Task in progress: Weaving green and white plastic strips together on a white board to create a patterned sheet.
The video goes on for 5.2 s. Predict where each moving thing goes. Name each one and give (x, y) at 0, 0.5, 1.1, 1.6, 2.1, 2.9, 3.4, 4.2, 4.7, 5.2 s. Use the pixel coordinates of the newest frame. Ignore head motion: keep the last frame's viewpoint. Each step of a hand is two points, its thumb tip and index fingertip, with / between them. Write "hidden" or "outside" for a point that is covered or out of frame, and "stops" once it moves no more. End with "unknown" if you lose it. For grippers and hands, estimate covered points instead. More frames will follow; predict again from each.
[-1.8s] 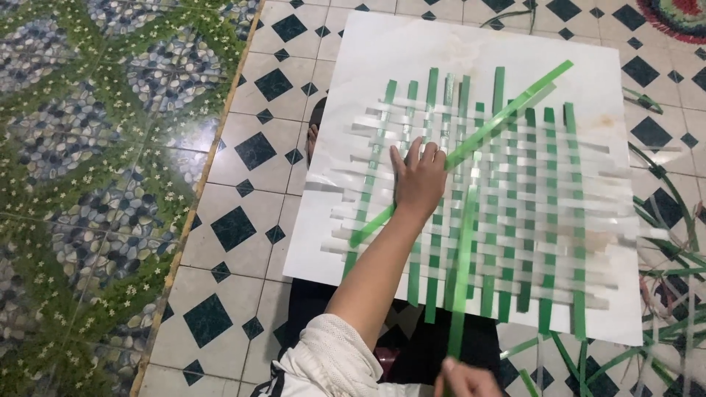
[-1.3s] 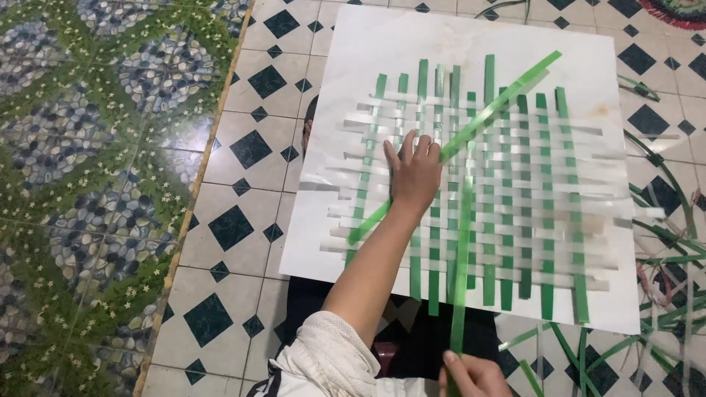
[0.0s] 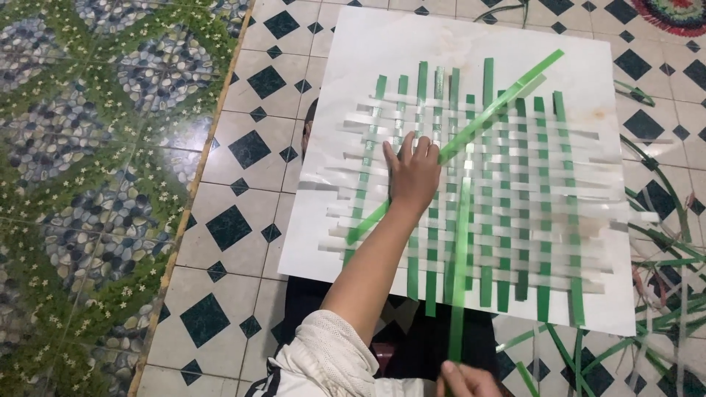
left hand: (435, 166)/(433, 151) (435, 166)/(433, 150) (436, 168)/(433, 152) (435, 171)/(432, 153) (438, 168)/(433, 152) (437, 171)/(436, 152) (425, 158)/(425, 150) (440, 167)/(441, 159) (421, 181)/(420, 169) (412, 151)/(408, 157)
right hand: (439, 365)/outside (452, 359)/(451, 394) (477, 336)/(468, 345) (586, 162)/(596, 160) (568, 169)/(584, 174) (573, 163)/(570, 167) (406, 173)/(393, 168) (366, 193)/(367, 198) (387, 160)/(377, 160) (381, 166)/(375, 167)

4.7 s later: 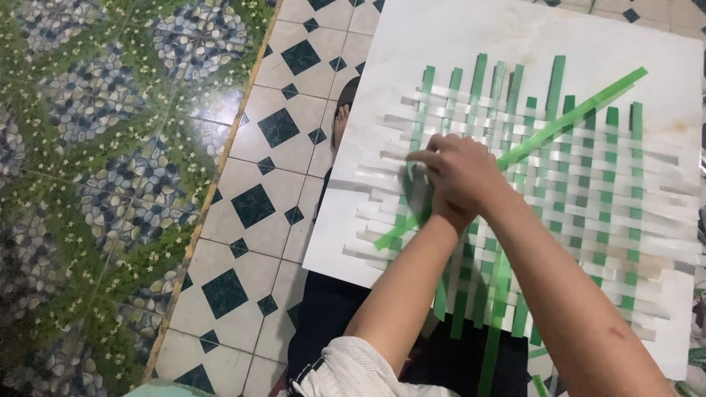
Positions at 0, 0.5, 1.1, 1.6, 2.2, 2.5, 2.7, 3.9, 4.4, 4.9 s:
left hand: (460, 184)/(461, 170) (458, 154)/(453, 160) (455, 155)/(445, 155) (438, 166)/(443, 164) (479, 170)/(486, 159) (477, 166)/(484, 157) (478, 167)/(485, 155) (473, 169)/(479, 160) stops
right hand: (429, 161)/(418, 159) (421, 167)/(414, 167) (424, 163)/(428, 167) (414, 196)/(416, 202) (531, 187)/(521, 173) (523, 335)/(524, 364) outside/(466, 387) (485, 391)/outside (495, 384)/outside (492, 389)/outside

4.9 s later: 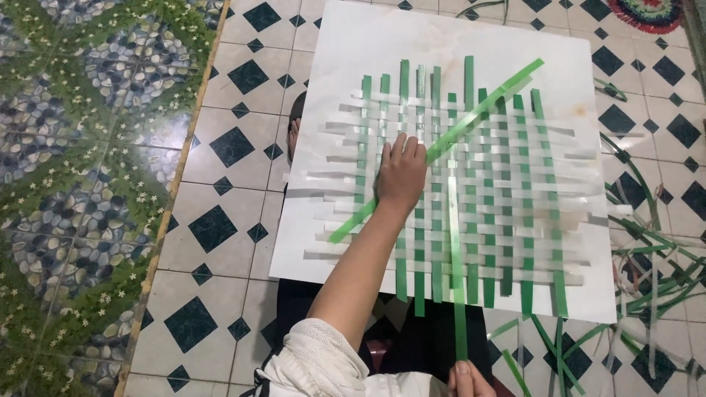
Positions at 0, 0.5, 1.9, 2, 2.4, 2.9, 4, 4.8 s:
right hand: (461, 360)/(451, 374) (462, 354)/(450, 374) (449, 359)/(441, 388) (452, 365)/(444, 390) (454, 362)/(449, 387) (453, 364)/(445, 393) (463, 363)/(451, 386) (453, 375)/(452, 369)

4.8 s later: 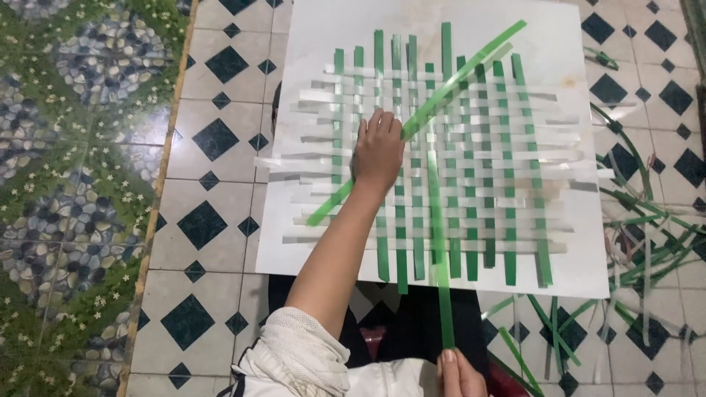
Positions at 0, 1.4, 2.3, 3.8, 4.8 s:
right hand: (445, 358)/(444, 352) (448, 347)/(437, 372) (455, 363)/(444, 386) (441, 362)/(435, 391) (439, 362)/(438, 394)

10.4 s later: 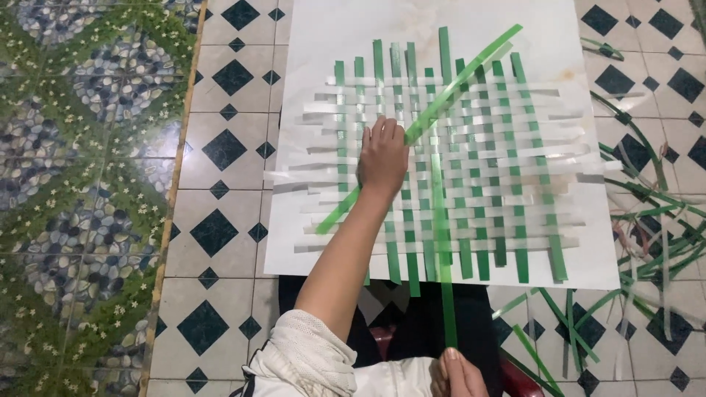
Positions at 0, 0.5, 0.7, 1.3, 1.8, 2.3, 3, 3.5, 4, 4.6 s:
right hand: (446, 349)/(446, 380) (449, 345)/(439, 362) (449, 350)/(447, 380) (447, 339)/(446, 369) (448, 345)/(446, 374) (451, 351)/(447, 381) (450, 343)/(446, 373) (449, 348)/(446, 379) (448, 349)/(444, 381) (449, 342)/(451, 373)

